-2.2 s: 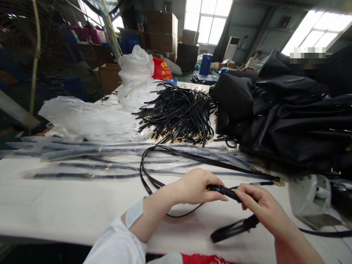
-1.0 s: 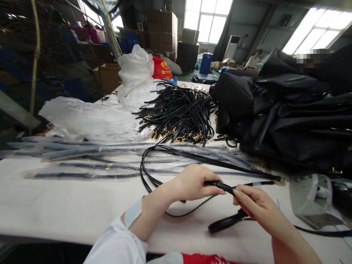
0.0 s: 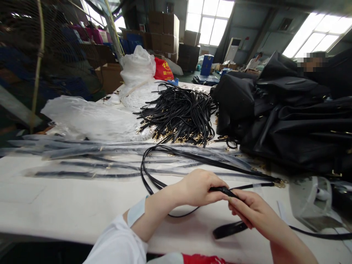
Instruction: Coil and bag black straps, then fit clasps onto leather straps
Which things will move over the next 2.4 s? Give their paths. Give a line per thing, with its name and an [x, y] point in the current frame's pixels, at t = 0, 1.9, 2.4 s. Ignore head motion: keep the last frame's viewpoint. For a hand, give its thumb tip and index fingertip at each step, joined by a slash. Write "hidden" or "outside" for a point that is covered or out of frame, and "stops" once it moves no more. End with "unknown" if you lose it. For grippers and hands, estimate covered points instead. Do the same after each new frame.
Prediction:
black leather strap with gold buckle: [231, 194] [188, 158] [188, 158]
long black leather strap with gold clasp: hidden [228, 189] [221, 209]
left hand: [228, 199]/[229, 194] [206, 205]/[203, 197] [204, 216]/[206, 216]

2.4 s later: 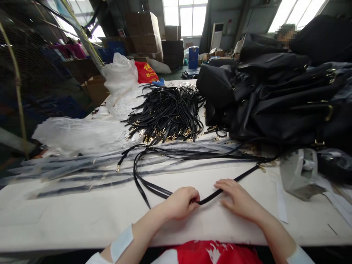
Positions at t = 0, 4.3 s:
long black leather strap with gold clasp: [212, 197] [199, 184]
black strap in clear plastic sleeve: [118, 181] [124, 194]
left hand: [195, 205]/[197, 205] [120, 197]/[128, 196]
right hand: [224, 200]/[215, 188] [199, 187]/[197, 195]

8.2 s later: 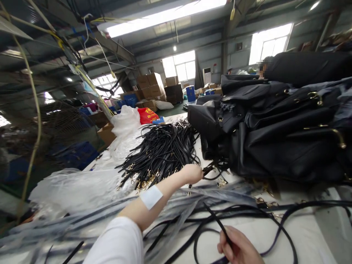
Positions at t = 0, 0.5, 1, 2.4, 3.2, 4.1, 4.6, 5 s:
long black leather strap with gold clasp: [228, 239] [233, 251] [237, 261] [206, 263] outside outside outside [242, 258]
short black strap with gold buckle: hidden hidden [177, 193] [168, 235] [194, 250] [197, 253] [199, 253] [196, 247]
bunch of short black buckle straps: [206, 171] [146, 241] hidden [138, 250] stops
left hand: [202, 178]/[199, 175] [151, 234]/[153, 218] [191, 194]/[187, 188] [169, 235]/[175, 247] [199, 262]/outside [203, 262]/outside [205, 259]/outside outside/[202, 241]
right hand: [226, 226]/[221, 243] [231, 230]/[228, 240] [234, 244]/[231, 255] [201, 248]/[204, 262] outside/[237, 245] [234, 249]/[229, 241] [221, 260]/[214, 248] [254, 253]/[244, 230]

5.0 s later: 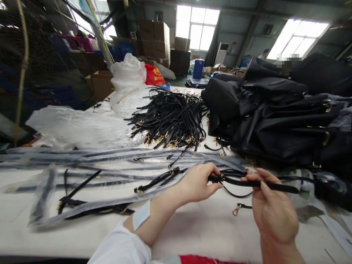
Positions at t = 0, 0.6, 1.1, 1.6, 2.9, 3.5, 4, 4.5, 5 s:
long black leather strap with gold clasp: [253, 184] [243, 189] [241, 190] [243, 192] [243, 190] [237, 192] [243, 191] [238, 199] [245, 200]
short black strap with gold buckle: [216, 179] [219, 184] [218, 186] [221, 187] [224, 188] [219, 185] [214, 192] [215, 181] [214, 181]
left hand: [223, 188]/[220, 177] [232, 193]/[228, 184] [237, 197]/[230, 186] [240, 200]/[232, 188] [240, 199]/[232, 182] [235, 187]/[221, 193] [223, 185]/[219, 173] [226, 190]/[224, 190] [225, 190]/[222, 184]
right hand: [263, 182]/[259, 171] [240, 186]/[242, 195] [237, 186]/[236, 195] [240, 188]/[238, 196] [233, 192]/[231, 181] [228, 193]/[227, 188] [243, 192]/[244, 186] [241, 203]/[230, 188] [236, 188]/[233, 198]

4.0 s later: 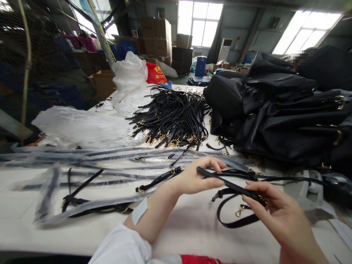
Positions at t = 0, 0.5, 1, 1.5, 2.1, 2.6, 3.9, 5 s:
long black leather strap with gold clasp: [247, 194] [241, 202] [248, 203] [248, 203] [247, 203] [250, 205] [252, 197] [254, 204]
short black strap with gold buckle: [216, 194] [218, 182] [218, 182] [220, 188] [221, 189] [223, 192] [218, 178] [225, 193]
left hand: [226, 187]/[221, 174] [229, 192]/[226, 191] [227, 192]/[224, 186] [233, 201]/[232, 190] [233, 201]/[233, 192] [238, 207]/[242, 200] [232, 190]/[226, 178] [245, 212]/[236, 197]
right hand: [247, 195]/[248, 188] [244, 206]/[233, 190] [239, 190]/[236, 200] [234, 193]/[234, 206] [233, 194]/[234, 208] [233, 195]/[233, 209] [246, 190]/[241, 202] [240, 196]/[244, 212]

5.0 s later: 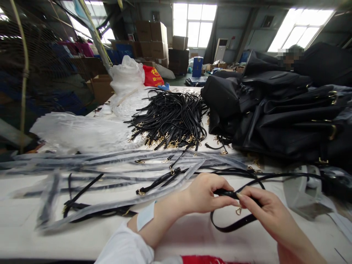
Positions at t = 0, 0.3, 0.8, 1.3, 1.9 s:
long black leather strap with gold clasp: [252, 202] [253, 200] [219, 174] stops
short black strap with gold buckle: [222, 192] [214, 177] [116, 192] stops
long black leather strap: hidden [290, 184] [290, 184] [222, 190] [246, 204]
left hand: [243, 210]/[234, 196] [211, 174]/[206, 175] [137, 181]/[136, 176] [205, 181]/[202, 181] [225, 211]/[229, 215]
right hand: [238, 194]/[243, 210] [246, 207]/[238, 191] [240, 181]/[240, 175] [231, 194]/[229, 190] [262, 179]/[243, 172]

